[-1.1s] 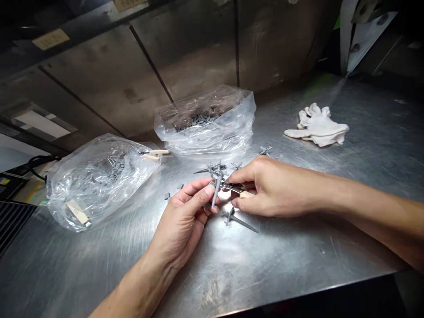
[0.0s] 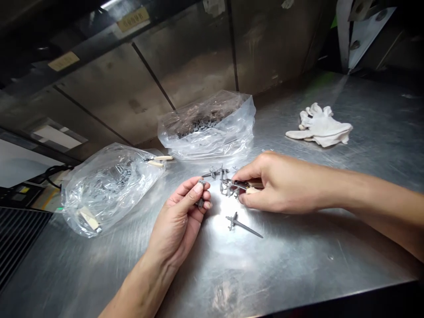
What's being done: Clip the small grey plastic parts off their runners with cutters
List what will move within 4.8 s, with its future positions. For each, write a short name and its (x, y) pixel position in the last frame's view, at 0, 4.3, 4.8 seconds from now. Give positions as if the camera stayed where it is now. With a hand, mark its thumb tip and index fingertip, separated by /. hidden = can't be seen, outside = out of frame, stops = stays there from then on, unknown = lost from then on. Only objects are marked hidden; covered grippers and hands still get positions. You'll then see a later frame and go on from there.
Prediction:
cream-handled cutters: (245, 187) (300, 148) (280, 149)
left hand: (206, 187)/(202, 181) (217, 167)/(215, 173) (214, 191)/(222, 180)
right hand: (247, 199)/(258, 202) (377, 202)/(359, 190) (279, 153)/(279, 143)

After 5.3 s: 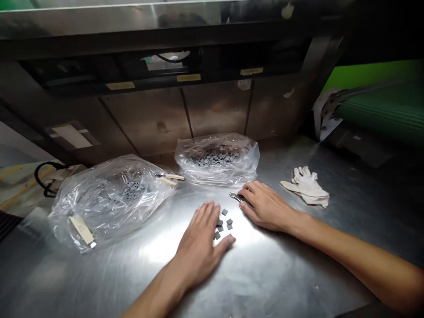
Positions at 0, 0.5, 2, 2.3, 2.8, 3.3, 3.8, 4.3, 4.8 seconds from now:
cream-handled cutters: (240, 199) (246, 196) (247, 208) (249, 208) (247, 209) (247, 209) (245, 209) (246, 210) (249, 212)
pile of small grey square parts: (222, 226) (225, 227) (233, 228) stops
left hand: (230, 236)/(223, 206) (223, 237)/(226, 213) (230, 211)/(227, 205) stops
right hand: (243, 202)/(240, 196) (241, 204)/(246, 199) (245, 218)/(239, 198) (246, 218)/(239, 198) (245, 217)/(238, 199) (245, 215)/(238, 201) (245, 216)/(239, 202) (245, 217)/(239, 206) (245, 221)/(239, 204)

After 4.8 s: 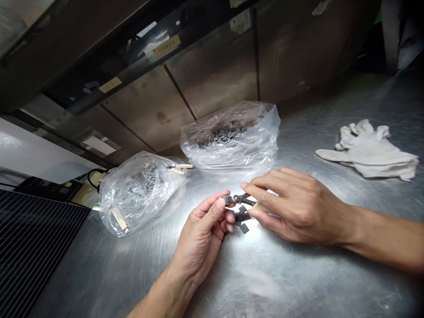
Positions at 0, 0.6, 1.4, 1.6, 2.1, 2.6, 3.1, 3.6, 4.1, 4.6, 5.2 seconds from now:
right hand: (253, 210)/(244, 190) (252, 208)/(244, 190) (252, 208)/(245, 193) (253, 209)/(245, 195) (255, 215)/(244, 196) (255, 216)/(243, 197) (255, 218)/(244, 202) (256, 218)/(245, 207) (259, 210)/(248, 196) stops

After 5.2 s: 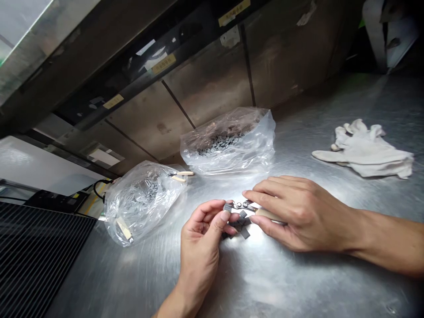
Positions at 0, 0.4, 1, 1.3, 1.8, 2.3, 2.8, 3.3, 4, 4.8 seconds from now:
cream-handled cutters: (254, 208) (252, 205) (255, 205) (253, 206) (252, 207) (251, 206) (250, 206) (258, 193) (240, 194) (245, 192)
small grey square part: (227, 208) (228, 208) (225, 209) (228, 209) (228, 209) (228, 208) (228, 208) (221, 204) (228, 208) (237, 212)
left hand: (228, 210)/(224, 204) (229, 210)/(224, 203) (231, 211)/(226, 202) (232, 209)/(228, 202) (229, 209)/(227, 203) (228, 208)/(227, 202) (229, 208)/(227, 203) (222, 203)/(221, 196) (217, 204)/(219, 196) (234, 209)/(242, 212)
right hand: (256, 215)/(244, 200) (255, 211)/(245, 197) (257, 210)/(245, 194) (256, 212)/(245, 197) (255, 214)/(245, 197) (256, 213)/(245, 199) (256, 214)/(245, 202) (255, 199)/(248, 191) (240, 205)/(237, 193) (230, 210)/(239, 195)

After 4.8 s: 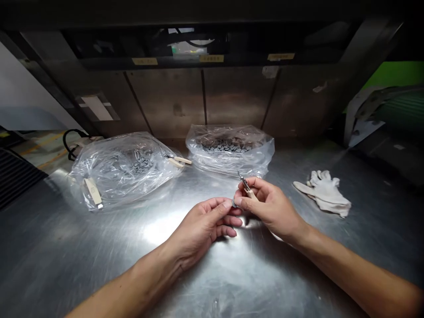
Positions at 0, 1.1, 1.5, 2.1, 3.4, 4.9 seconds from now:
cream-handled cutters: (248, 190) (244, 200) (243, 198) (241, 197) (240, 200) (241, 204)
small grey square part: (235, 205) (224, 194) stops
left hand: (232, 202)/(238, 206) (224, 196)/(226, 190) (227, 195)/(226, 191) (227, 194)/(227, 191) (232, 195)/(226, 192) (226, 195)/(221, 192)
right hand: (234, 200)/(238, 192) (252, 201)/(239, 194) (252, 198)/(239, 192) (247, 195)/(239, 193) (247, 201)/(237, 197) (243, 205)/(237, 202)

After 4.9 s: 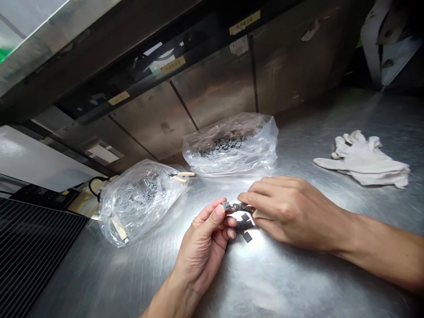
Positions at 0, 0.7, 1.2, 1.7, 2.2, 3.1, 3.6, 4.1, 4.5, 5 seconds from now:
cream-handled cutters: (250, 209) (248, 210) (252, 204) (251, 206) (250, 208) (250, 210) (250, 211) (250, 211) (251, 211) (258, 199)
right hand: (252, 209)/(245, 208) (255, 212)/(252, 214) (259, 203)/(254, 205) (257, 207)/(246, 204) (257, 209)/(245, 206) (257, 211)/(253, 213) (258, 212)/(254, 214) (258, 213)/(257, 215) (259, 213)/(259, 218) (261, 203)/(257, 204)

